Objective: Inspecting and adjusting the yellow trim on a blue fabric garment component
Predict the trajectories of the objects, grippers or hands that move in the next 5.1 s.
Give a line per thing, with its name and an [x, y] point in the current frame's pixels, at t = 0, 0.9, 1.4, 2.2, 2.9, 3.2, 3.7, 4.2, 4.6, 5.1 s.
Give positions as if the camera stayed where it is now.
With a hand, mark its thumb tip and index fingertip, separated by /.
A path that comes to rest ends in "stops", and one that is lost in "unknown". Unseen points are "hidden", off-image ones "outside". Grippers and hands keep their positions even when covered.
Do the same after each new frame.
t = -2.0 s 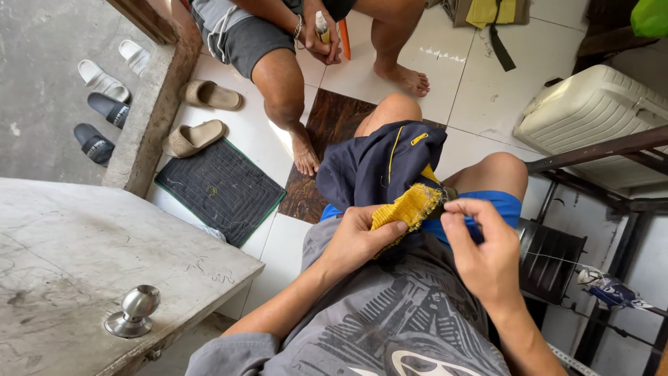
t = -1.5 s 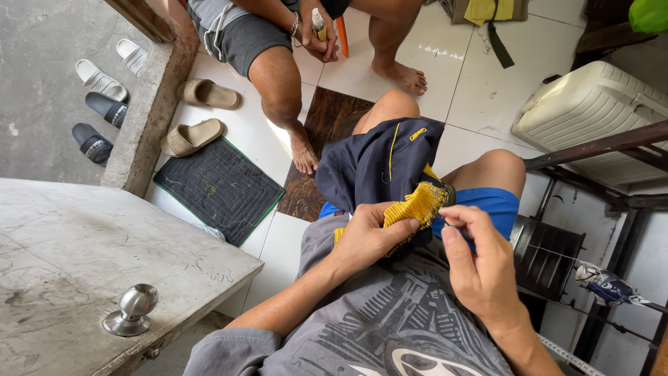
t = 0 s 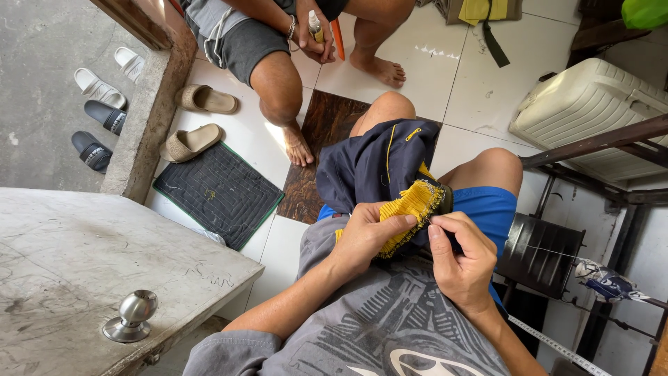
navy garment with yellow trim: [380, 176] [379, 175] [380, 175] [389, 166] [389, 145] [374, 148] [370, 154] [371, 151] [374, 154] [375, 159]
blue seam ripper: [449, 234] [452, 235] [450, 227] [440, 196] [483, 105] [422, 201] [414, 212] [416, 213] [421, 211] [423, 214]
left hand: [408, 222]/[414, 223] [413, 235]/[410, 242] [412, 237]/[409, 242] [376, 228]/[380, 226] [389, 185]/[386, 192] [393, 194]/[392, 200] [384, 197]/[390, 206] [386, 198]/[392, 204] [393, 197]/[399, 202] [401, 207]/[403, 215]
right hand: [432, 228]/[431, 223] [425, 226]/[424, 227] [436, 208]/[434, 220] [422, 199]/[411, 171] [456, 101]/[462, 81] [414, 199]/[407, 187] [404, 205]/[394, 198] [407, 204]/[397, 197] [411, 205]/[407, 200] [455, 178]/[445, 172]

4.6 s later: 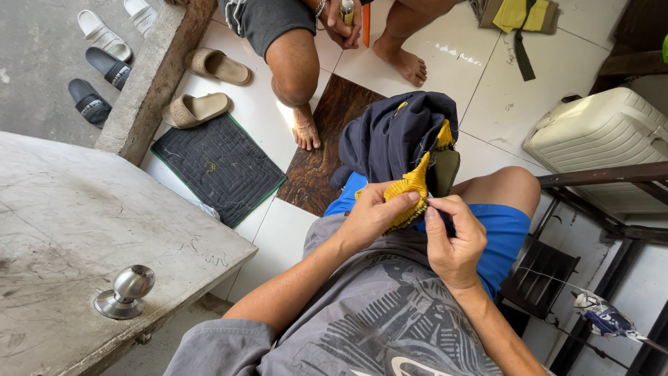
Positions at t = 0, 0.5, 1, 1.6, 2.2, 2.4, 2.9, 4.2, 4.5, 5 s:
navy garment with yellow trim: [399, 148] [401, 154] [403, 153] [406, 153] [411, 152] [410, 162] [410, 167] [405, 157] stops
blue seam ripper: [441, 214] [443, 218] [445, 221] [447, 219] [457, 179] [460, 169] [474, 163] [453, 227] stops
left hand: [413, 196]/[417, 201] [420, 207]/[421, 215] [418, 214]/[409, 224] [410, 216]/[400, 229] [408, 215]/[405, 207] [395, 227]/[395, 226] [402, 212]/[411, 208] [423, 208]/[423, 208] [420, 206]/[420, 208] [424, 217]/[420, 220]
right hand: [432, 206]/[428, 201] [488, 185]/[476, 178] [429, 215]/[430, 217] [430, 211]/[427, 222] [423, 185]/[421, 169] [476, 165]/[469, 168] [456, 152]/[464, 153] [448, 221]/[438, 220] [440, 221]/[432, 220] [485, 210]/[466, 203]

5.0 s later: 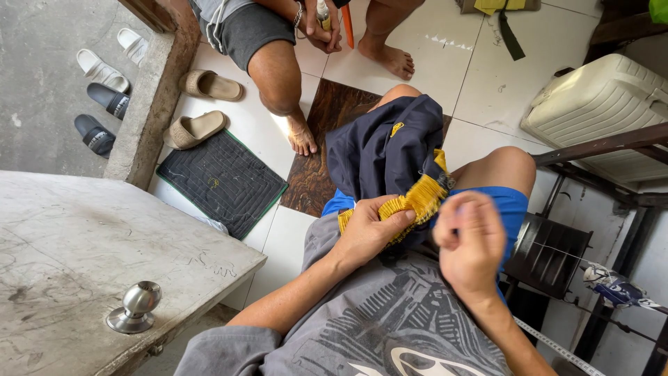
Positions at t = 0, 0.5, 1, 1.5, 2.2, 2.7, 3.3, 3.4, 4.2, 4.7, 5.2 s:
blue seam ripper: [443, 226] [442, 230] [503, 194] [444, 232] [445, 233] [446, 227] [473, 217] [464, 228] [495, 209] [453, 242] [454, 242]
left hand: [415, 215]/[412, 218] [418, 223]/[407, 240] [397, 224]/[398, 230] [405, 217]/[413, 216] [405, 218]/[414, 214] [415, 218]/[416, 217] [417, 228]/[413, 233] [419, 229]/[415, 235] [409, 227]/[410, 225] [409, 231]/[419, 222] [408, 230]/[418, 222]
right hand: [473, 202]/[454, 197] [429, 220]/[426, 220] [487, 189]/[486, 189] [428, 231]/[429, 221] [428, 230]/[429, 221] [432, 215]/[431, 212] [454, 215]/[451, 204] [441, 219]/[438, 213] [478, 202]/[479, 191] [439, 235]/[439, 225] [440, 237]/[439, 226]

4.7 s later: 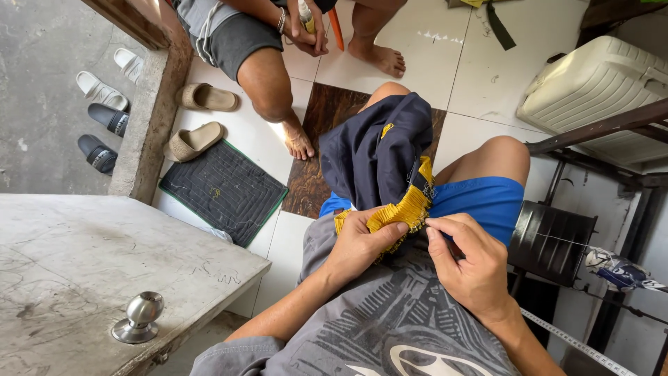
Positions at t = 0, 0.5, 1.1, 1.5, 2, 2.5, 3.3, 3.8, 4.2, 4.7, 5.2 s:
blue seam ripper: [446, 237] [447, 237] [446, 234] [447, 229] [453, 214] [438, 222] [441, 203] [456, 138] [441, 168] [419, 210] [423, 211]
left hand: [403, 229]/[412, 220] [402, 228]/[412, 220] [404, 217]/[411, 220] [416, 224]/[416, 228] [405, 211]/[406, 217] [402, 216]/[403, 224] [388, 223]/[383, 229] [379, 222]/[376, 217] [387, 200]/[385, 199] [386, 202]/[387, 200] [389, 205]/[389, 203]
right hand: [432, 232]/[431, 221] [433, 233]/[430, 223] [428, 230]/[428, 222] [437, 224]/[432, 212] [440, 218]/[433, 205] [425, 224]/[418, 228] [420, 203]/[428, 173] [449, 125]/[437, 121] [449, 193]/[436, 185] [407, 205]/[399, 199] [404, 203]/[402, 202]

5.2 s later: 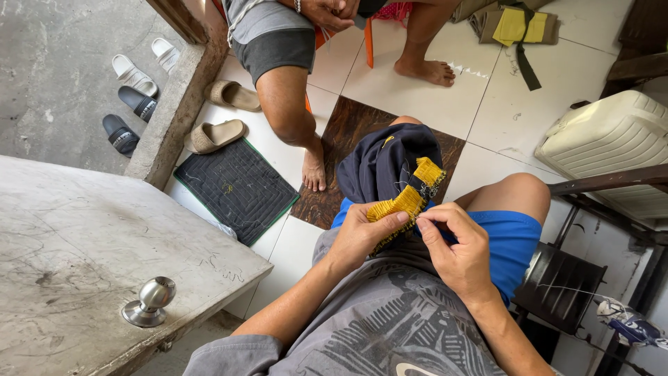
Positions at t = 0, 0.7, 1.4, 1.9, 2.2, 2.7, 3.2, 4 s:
blue seam ripper: [438, 226] [491, 208] [446, 217] [462, 206] [472, 199] [476, 200] [456, 225] hidden
left hand: [404, 217]/[404, 215] [409, 228]/[407, 227] [389, 230]/[390, 231] [375, 232]/[377, 231] [375, 209]/[375, 202] [394, 236]/[403, 231] [424, 241]/[420, 217] [412, 212]/[414, 204]
right hand: [420, 216]/[417, 216] [480, 203]/[477, 193] [442, 207]/[435, 226] [490, 172]/[491, 180] [449, 195]/[448, 178] [465, 186]/[457, 187] [434, 220]/[430, 220] [432, 226]/[426, 239]

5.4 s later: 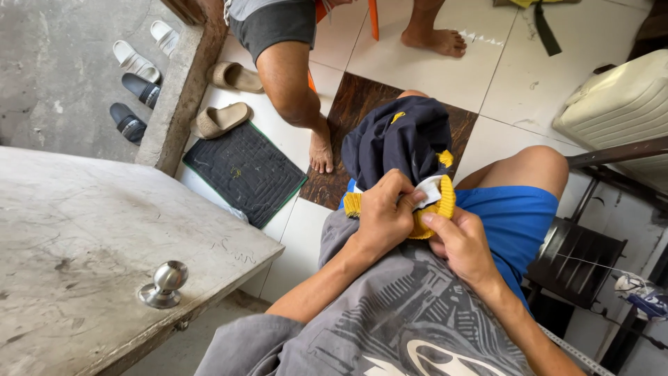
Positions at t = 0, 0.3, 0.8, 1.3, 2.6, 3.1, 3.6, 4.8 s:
navy garment with yellow trim: [399, 154] [403, 149] [397, 155] [396, 146] [428, 135] [352, 162] [423, 179] [403, 174]
blue seam ripper: hidden hidden [480, 203] [466, 224] [580, 152] outside hidden hidden
left hand: [426, 189]/[412, 197] [408, 168]/[401, 171] [408, 189]/[405, 190] [425, 160]/[422, 165] [355, 133]/[360, 122] [281, 200]/[272, 188] [362, 185]/[374, 199] [406, 190]/[410, 167]
right hand: [424, 212]/[430, 225] [451, 202]/[457, 214] [451, 194]/[459, 200] [440, 213]/[438, 230] [537, 133]/[538, 151] outside [592, 191]/[589, 170] [454, 209]/[436, 168]

